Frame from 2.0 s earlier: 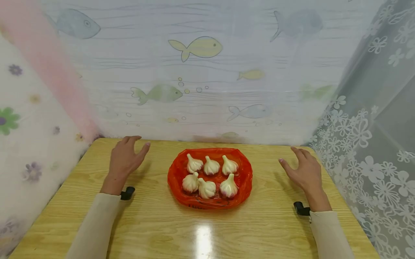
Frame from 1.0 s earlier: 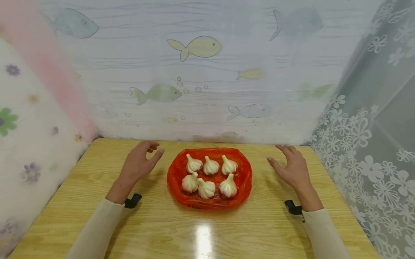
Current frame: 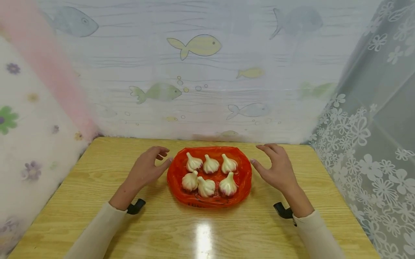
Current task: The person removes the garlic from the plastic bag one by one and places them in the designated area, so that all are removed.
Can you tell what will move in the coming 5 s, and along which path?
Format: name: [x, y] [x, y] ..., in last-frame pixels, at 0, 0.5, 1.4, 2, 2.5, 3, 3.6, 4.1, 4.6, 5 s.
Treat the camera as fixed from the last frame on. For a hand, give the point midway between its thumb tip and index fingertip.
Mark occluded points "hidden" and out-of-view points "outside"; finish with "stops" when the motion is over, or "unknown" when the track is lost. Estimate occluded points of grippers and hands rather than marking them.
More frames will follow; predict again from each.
white garlic bulb: [228, 186] [228, 186] [228, 186] [227, 186] [226, 187] [226, 185] [229, 179] [233, 173] [239, 168] [245, 163]
left hand: [169, 155] [172, 158] [176, 162] [174, 164] stops
right hand: [252, 154] [240, 161] [227, 171] [226, 178] [226, 178] [227, 180] [230, 174] [236, 168] [243, 162] [249, 158]

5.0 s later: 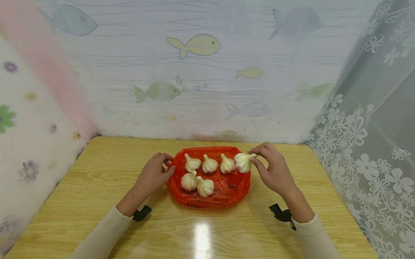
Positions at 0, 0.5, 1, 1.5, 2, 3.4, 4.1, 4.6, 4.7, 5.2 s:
white garlic bulb: [243, 163] [252, 157] [261, 156] [261, 160] [260, 163] [264, 176] stops
right hand: [248, 157] [257, 152] [264, 148] [264, 149] [262, 153] [261, 154] [258, 151] [248, 149] [245, 149] [234, 148]

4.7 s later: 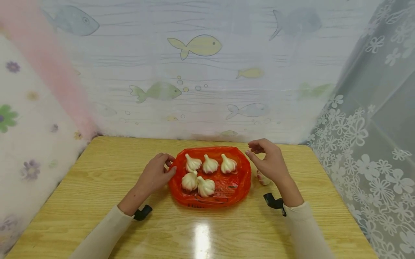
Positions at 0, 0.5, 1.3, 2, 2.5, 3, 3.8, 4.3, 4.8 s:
right hand: [246, 149] [235, 148] [222, 151] [223, 153] [223, 153] [222, 157] [221, 155] [222, 150] [224, 147]

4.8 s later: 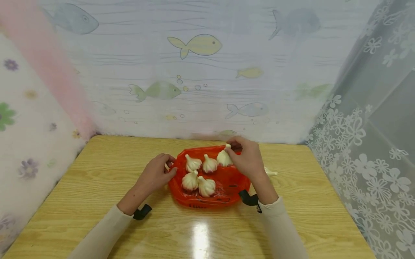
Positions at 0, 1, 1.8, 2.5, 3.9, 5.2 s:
white garlic bulb: [225, 157] [242, 157] [263, 152] [274, 155] [280, 168] [279, 169]
right hand: [224, 147] [243, 147] [266, 141] [276, 144] [278, 157] [274, 149]

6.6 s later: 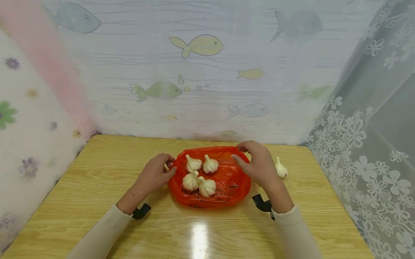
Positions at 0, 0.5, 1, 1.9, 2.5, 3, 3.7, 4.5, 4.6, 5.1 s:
white garlic bulb: [207, 188] [207, 188] [207, 188] [205, 188] [205, 188] [205, 189] [207, 184] [216, 177] [217, 176] [223, 173]
right hand: [233, 153] [216, 162] [203, 174] [199, 182] [200, 182] [200, 184] [202, 179] [211, 171] [212, 170] [218, 167]

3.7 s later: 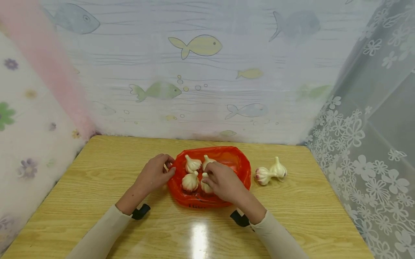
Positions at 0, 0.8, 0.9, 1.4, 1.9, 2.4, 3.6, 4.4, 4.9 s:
white garlic bulb: [207, 184] [215, 177] [216, 176] [222, 173] [229, 168] [236, 164] [254, 158] [267, 156] [275, 155]
right hand: [202, 179] [210, 171] [211, 170] [217, 167] [225, 164] [233, 159] [252, 152] [265, 149] [274, 147]

